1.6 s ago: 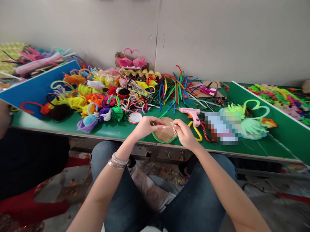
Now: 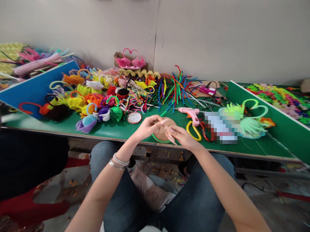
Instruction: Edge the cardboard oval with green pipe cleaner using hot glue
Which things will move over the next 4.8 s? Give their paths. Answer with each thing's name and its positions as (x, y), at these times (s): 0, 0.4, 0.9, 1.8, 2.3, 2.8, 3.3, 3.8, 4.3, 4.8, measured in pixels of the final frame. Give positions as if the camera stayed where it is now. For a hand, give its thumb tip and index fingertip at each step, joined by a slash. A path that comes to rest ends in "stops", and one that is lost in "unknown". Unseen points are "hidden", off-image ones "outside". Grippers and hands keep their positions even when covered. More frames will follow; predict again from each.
left hand: (166, 122)/(163, 126) (167, 122)/(164, 128) (173, 125)/(168, 133) (174, 124)/(169, 133) (173, 126)/(170, 133) (174, 124)/(169, 133) (175, 126)/(170, 132) (174, 125)/(168, 129) (159, 119)/(159, 126) (159, 126)/(153, 116)
right hand: (168, 129)/(170, 138) (174, 121)/(175, 129) (173, 122)/(173, 128) (175, 120)/(173, 127) (176, 119)/(174, 128) (181, 116)/(180, 128) (177, 119)/(176, 129) (183, 116)/(181, 120) (172, 131)/(170, 123) (180, 117)/(178, 122)

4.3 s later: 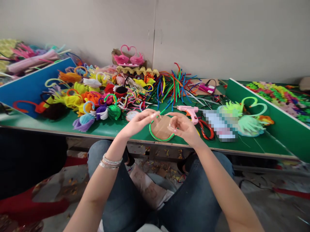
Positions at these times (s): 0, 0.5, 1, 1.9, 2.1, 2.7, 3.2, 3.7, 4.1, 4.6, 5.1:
cardboard oval edged with green pipe cleaner: (162, 129) (164, 128) (162, 127) (167, 130) (167, 131) (167, 134) (167, 134) (167, 135) (166, 134) (166, 135) (169, 137)
left hand: (157, 117)/(157, 124) (157, 125)/(151, 115) (159, 124)/(155, 121) (164, 129)/(159, 125) (165, 130)/(161, 124) (164, 132)/(163, 124) (164, 132)/(162, 126) (164, 131)/(163, 127) (163, 130)/(162, 126) (163, 131)/(163, 126) (162, 130)/(165, 126)
right hand: (170, 129)/(169, 121) (178, 115)/(177, 120) (182, 112)/(181, 112) (176, 119)/(177, 114) (175, 120)/(177, 117) (173, 123)/(178, 123) (173, 124)/(178, 125) (172, 124)/(178, 126) (174, 124)/(177, 125) (175, 124)/(177, 127) (174, 124)/(177, 129)

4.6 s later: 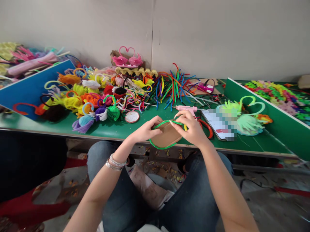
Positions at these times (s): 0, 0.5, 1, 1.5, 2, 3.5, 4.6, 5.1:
cardboard oval edged with green pipe cleaner: (165, 135) (168, 137) (169, 138) (169, 138) (169, 139) (167, 132) (163, 132) (170, 142)
pink hot glue gun: (188, 109) (188, 109) (188, 109) (188, 109) (188, 109) (189, 111) (193, 101) (180, 107)
left hand: (162, 131)/(162, 127) (160, 130)/(164, 126) (159, 129)/(163, 127) (160, 129)/(163, 128) (160, 129)/(164, 129) (156, 117)/(156, 121) (155, 116)/(154, 120) (166, 126)/(164, 128)
right hand: (173, 124)/(175, 127) (172, 124)/(176, 129) (172, 126)/(174, 128) (172, 126)/(174, 128) (172, 126)/(174, 129) (184, 117)/(195, 115) (185, 110)/(192, 111) (173, 116)/(180, 116)

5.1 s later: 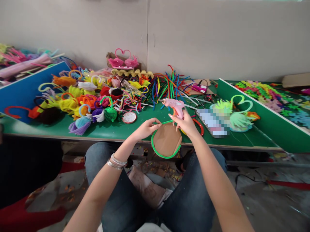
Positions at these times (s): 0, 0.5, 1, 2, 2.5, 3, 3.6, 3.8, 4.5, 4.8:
cardboard oval edged with green pipe cleaner: (167, 140) (168, 142) (159, 133) (154, 130) (155, 132) (155, 132) stops
pink hot glue gun: (175, 106) (169, 109) (190, 99) (177, 108) (173, 110) (174, 110) (175, 109) (176, 109) stops
left hand: (163, 125)/(161, 127) (163, 126)/(162, 129) (151, 117)/(151, 120) (146, 115)/(147, 118) (148, 117)/(149, 120) (148, 117)/(149, 120) stops
right hand: (169, 115)/(176, 115) (165, 120)/(171, 117) (180, 109)/(188, 109) (172, 116)/(180, 114) (170, 119)/(177, 114) (172, 118)/(177, 113) (174, 117)/(179, 112) (174, 117)/(179, 112) (177, 117)/(181, 111) (178, 117)/(182, 110)

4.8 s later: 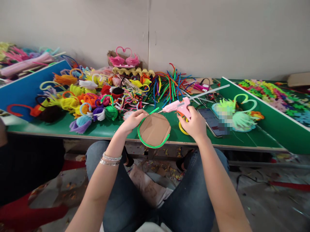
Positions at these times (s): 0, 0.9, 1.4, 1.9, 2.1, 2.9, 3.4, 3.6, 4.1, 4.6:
cardboard oval edged with green pipe cleaner: (154, 130) (153, 129) (155, 132) (159, 141) (159, 141) (145, 125) (137, 118) (138, 119) stops
pink hot glue gun: (179, 107) (186, 104) (180, 113) stops
left hand: (148, 114)/(148, 117) (146, 113)/(147, 115) (149, 115)/(150, 118) (157, 122)/(156, 126) (156, 122)/(156, 126) (138, 109)/(139, 112) (127, 105)/(128, 108) (129, 105)/(129, 108) (131, 106)/(132, 109) (131, 106)/(132, 109)
right hand: (179, 116)/(183, 109) (182, 113)/(191, 108) (177, 113)/(180, 110) (165, 125)/(165, 121) (165, 125)/(165, 121) (174, 120)/(172, 120) (175, 121)/(171, 121) (175, 122)/(172, 122) (176, 117)/(170, 119) (163, 126)/(157, 120)

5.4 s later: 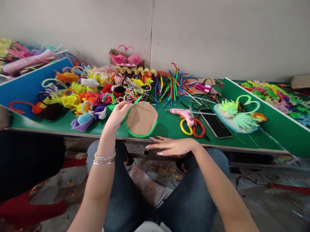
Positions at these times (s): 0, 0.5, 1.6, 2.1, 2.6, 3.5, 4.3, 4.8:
cardboard oval edged with green pipe cleaner: (141, 119) (141, 119) (141, 119) (142, 120) (152, 133) (159, 138) (158, 136) (159, 134)
left hand: (132, 105)/(133, 107) (133, 105)/(133, 107) (132, 105)/(133, 107) (134, 106)/(134, 108) (149, 115)/(148, 119) (156, 121)/(156, 122) stops
right hand: (160, 158)/(147, 150) (164, 132)/(174, 138) (168, 120)/(177, 133) (173, 117)/(173, 130) (166, 123)/(166, 111) (168, 121)/(170, 123) (169, 120)/(173, 126) (169, 122)/(170, 122)

